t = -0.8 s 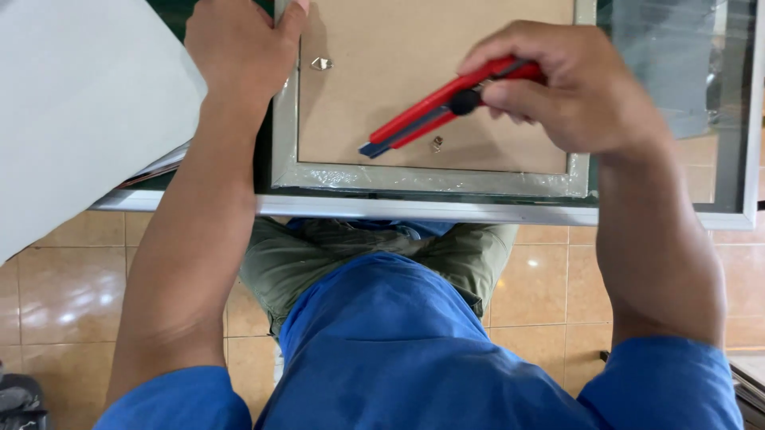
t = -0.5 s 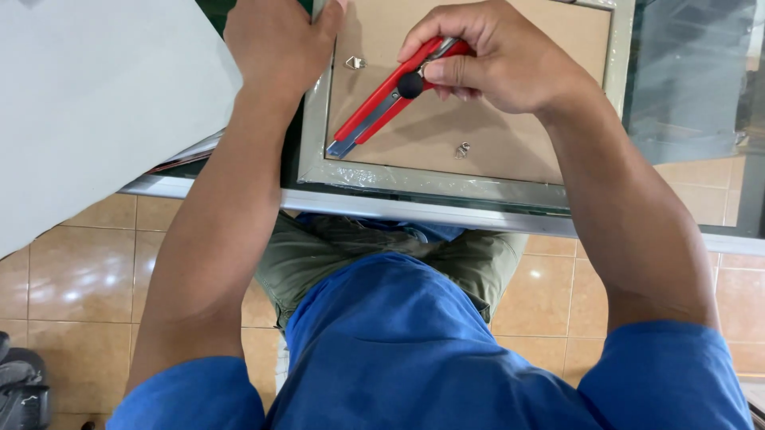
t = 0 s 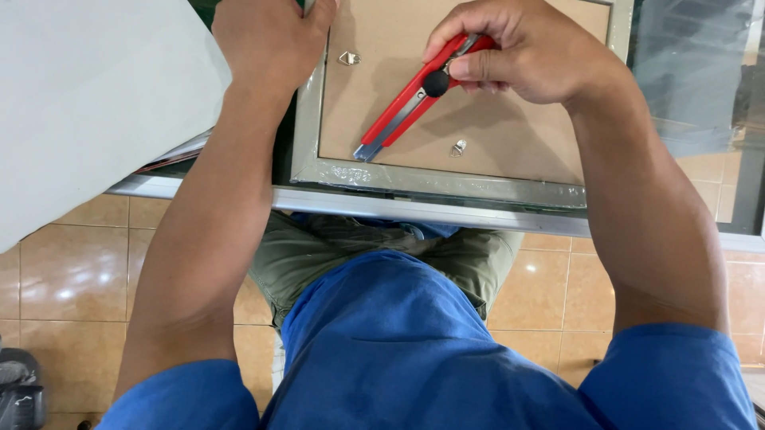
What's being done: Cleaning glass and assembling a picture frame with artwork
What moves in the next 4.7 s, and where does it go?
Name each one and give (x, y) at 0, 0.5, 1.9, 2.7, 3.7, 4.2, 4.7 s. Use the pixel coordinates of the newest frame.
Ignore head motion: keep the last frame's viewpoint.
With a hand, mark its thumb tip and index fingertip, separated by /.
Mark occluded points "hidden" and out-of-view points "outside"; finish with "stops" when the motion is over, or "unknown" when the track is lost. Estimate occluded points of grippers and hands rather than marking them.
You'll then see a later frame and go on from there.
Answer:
red utility knife: (424, 93) (518, 108) (531, 90) (390, 177) (390, 9) (455, 18) (568, 49)
left hand: outside/(299, 23) outside/(296, 25) outside/(301, 35) outside/(304, 22) (338, 7)/(304, 1) stops
right hand: (456, 72)/(432, 59) (556, 88)/(530, 77) (586, 88)/(583, 63) (419, 195)/(426, 183) (416, 38)/(401, 14) (481, 44)/(474, 28) (591, 83)/(588, 62)

